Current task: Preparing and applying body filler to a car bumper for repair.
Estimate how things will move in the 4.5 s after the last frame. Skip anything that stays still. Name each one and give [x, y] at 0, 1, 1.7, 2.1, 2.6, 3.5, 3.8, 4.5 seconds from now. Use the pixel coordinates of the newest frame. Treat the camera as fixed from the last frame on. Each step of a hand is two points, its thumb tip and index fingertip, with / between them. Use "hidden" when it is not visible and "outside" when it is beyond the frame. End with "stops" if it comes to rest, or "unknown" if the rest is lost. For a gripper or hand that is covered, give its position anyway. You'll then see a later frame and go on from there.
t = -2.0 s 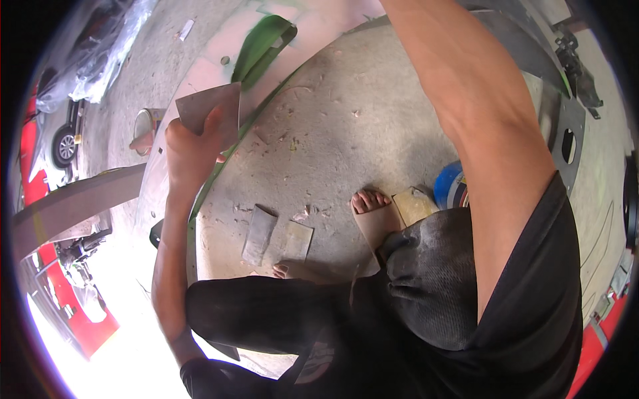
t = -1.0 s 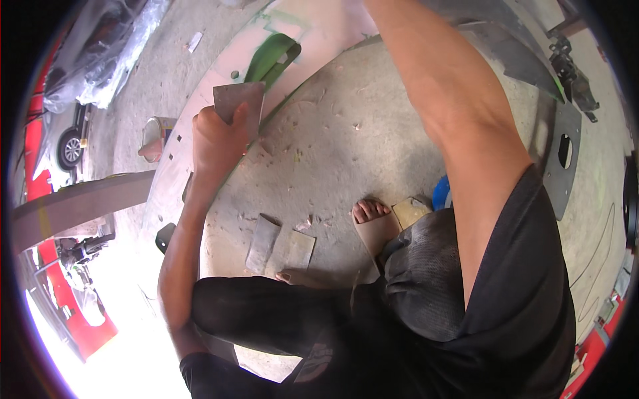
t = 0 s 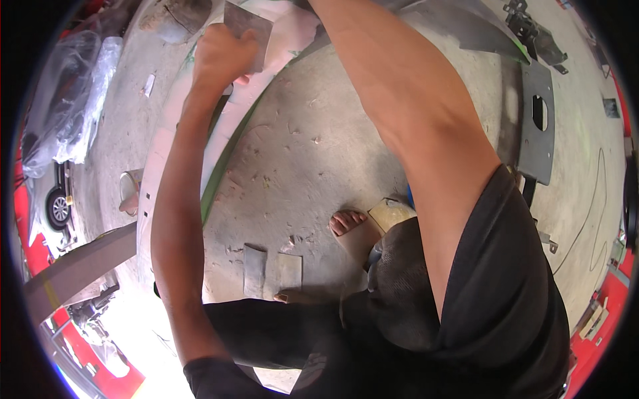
gray metal filler spreader: [249, 35] [218, 24] [208, 31] [182, 34] [168, 48] [212, 313] [247, 326] [265, 344]
dark mixing board with filler: hidden hidden hidden hidden outside outside outside [221, 62]
left hand: [252, 33]/[242, 54] [224, 21]/[216, 36] [208, 24]/[196, 36] [192, 33]/[181, 49] [142, 54]/[141, 59] [190, 294]/[192, 277] [236, 316]/[241, 294] [239, 354]/[256, 341]

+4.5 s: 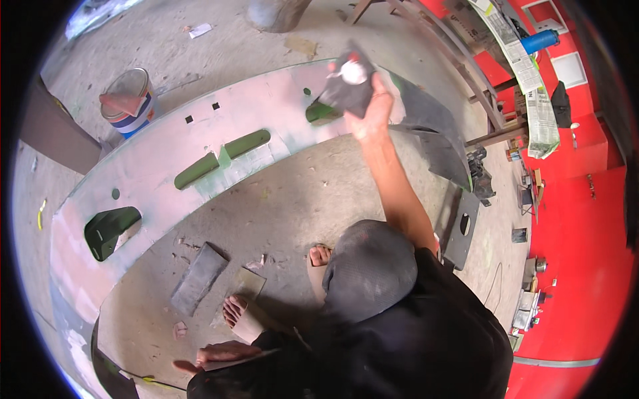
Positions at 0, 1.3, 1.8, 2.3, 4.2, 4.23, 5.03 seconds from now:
gray metal filler spreader: [240, 360] [214, 363] [197, 380] [171, 377] [110, 200] [110, 201] [82, 198]
dark mixing board with filler: [348, 84] [261, 85] [222, 153] [210, 134] [278, 144] stops
left hand: [191, 372]/[226, 356] [222, 369]/[225, 355] [200, 391]/[200, 380] [165, 370]/[163, 366] [110, 201]/[103, 180] [110, 200]/[103, 179] [63, 182]/[95, 180]
right hand: [380, 72]/[361, 60] [283, 36]/[256, 54] [230, 92]/[216, 110] [219, 81]/[201, 97] [336, 33]/[284, 26] [327, 36]/[276, 27] [343, 27]/[289, 25]

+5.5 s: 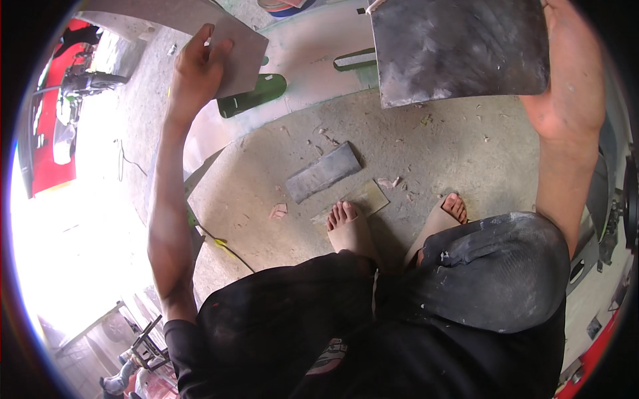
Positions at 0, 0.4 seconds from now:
gray metal filler spreader: [239, 57] [252, 53]
left hand: [227, 44]/[220, 36] [242, 44]/[234, 28]

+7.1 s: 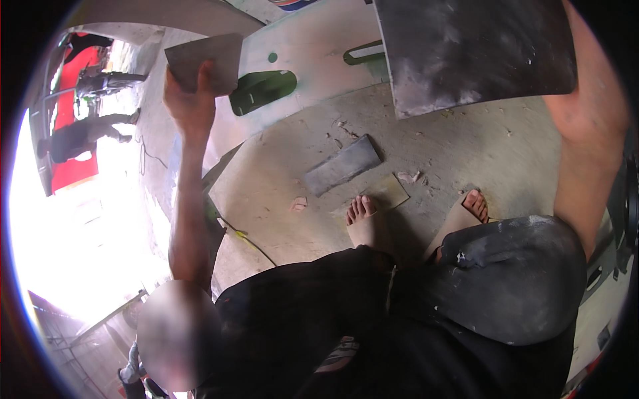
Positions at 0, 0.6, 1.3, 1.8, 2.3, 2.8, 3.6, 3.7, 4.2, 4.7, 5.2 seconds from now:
gray metal filler spreader: [206, 64] [215, 71] [227, 122] [337, 192] [352, 193] stops
dark mixing board with filler: [476, 40] hidden hidden outside outside outside outside outside outside outside outside
left hand: [210, 62]/[196, 55] [217, 71]/[203, 62] [232, 121]/[219, 115] [333, 184]/[327, 182] [320, 116]/[273, 85] [352, 83]/[294, 38] [347, 56]/[275, 30] [363, 53]/[289, 23] [350, 79]/[340, 34] [413, 54]/[350, 8] [386, 113]/[349, 50]

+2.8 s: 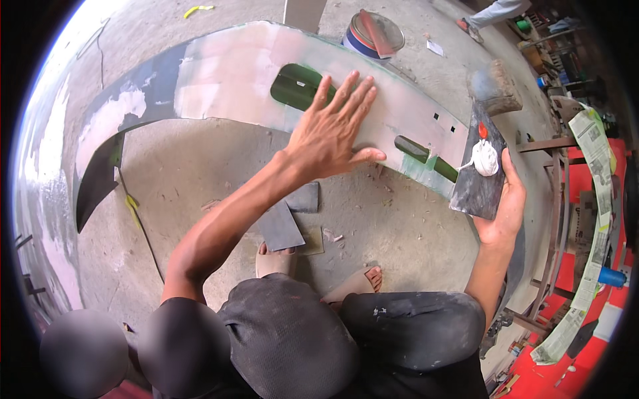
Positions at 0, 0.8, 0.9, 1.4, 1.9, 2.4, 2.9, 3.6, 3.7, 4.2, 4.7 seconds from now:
dark mixing board with filler: [481, 163] [495, 159] [496, 157] [493, 162] [502, 167] [496, 166] [491, 165] [496, 165] [500, 166] [492, 159] [492, 159]
left hand: [383, 158]/[373, 88] [393, 136]/[364, 66] [402, 143]/[377, 73] [376, 150]/[400, 117] [422, 165]/[417, 105] [382, 191]/[398, 134] [392, 90]/[394, 32] [392, 126]/[394, 74] [385, 108]/[384, 61] [327, 56]/[319, 106] [322, 54]/[311, 100]
right hand: [506, 151]/[484, 141] [517, 151]/[498, 139] [518, 152]/[500, 138] [519, 156]/[501, 141] [531, 166]/[514, 149] unknown

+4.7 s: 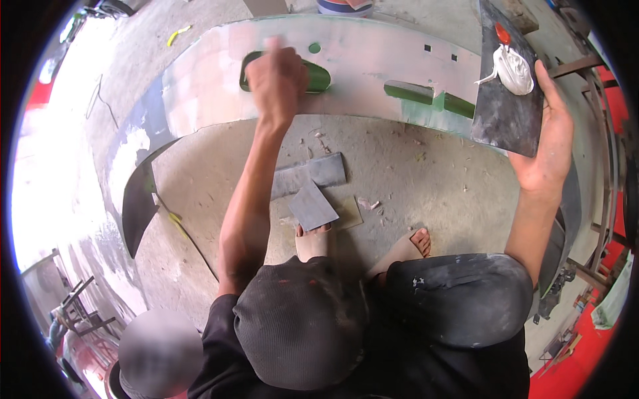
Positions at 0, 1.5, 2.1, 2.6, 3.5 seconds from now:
gray metal filler spreader: [313, 206] [323, 208] [327, 192] [321, 162] [323, 245]
dark mixing board with filler: [508, 81] [489, 94] [495, 94] [497, 94] [492, 88]
left hand: [263, 34]/[276, 78] [323, 228]/[330, 202] [327, 192]/[326, 184] [317, 140]/[317, 132] [363, 209]/[372, 219]
right hand: [538, 70]/[509, 55] [529, 62]/[497, 46] [535, 73]/[507, 58] [537, 75]/[508, 61] [528, 67]/[498, 56]

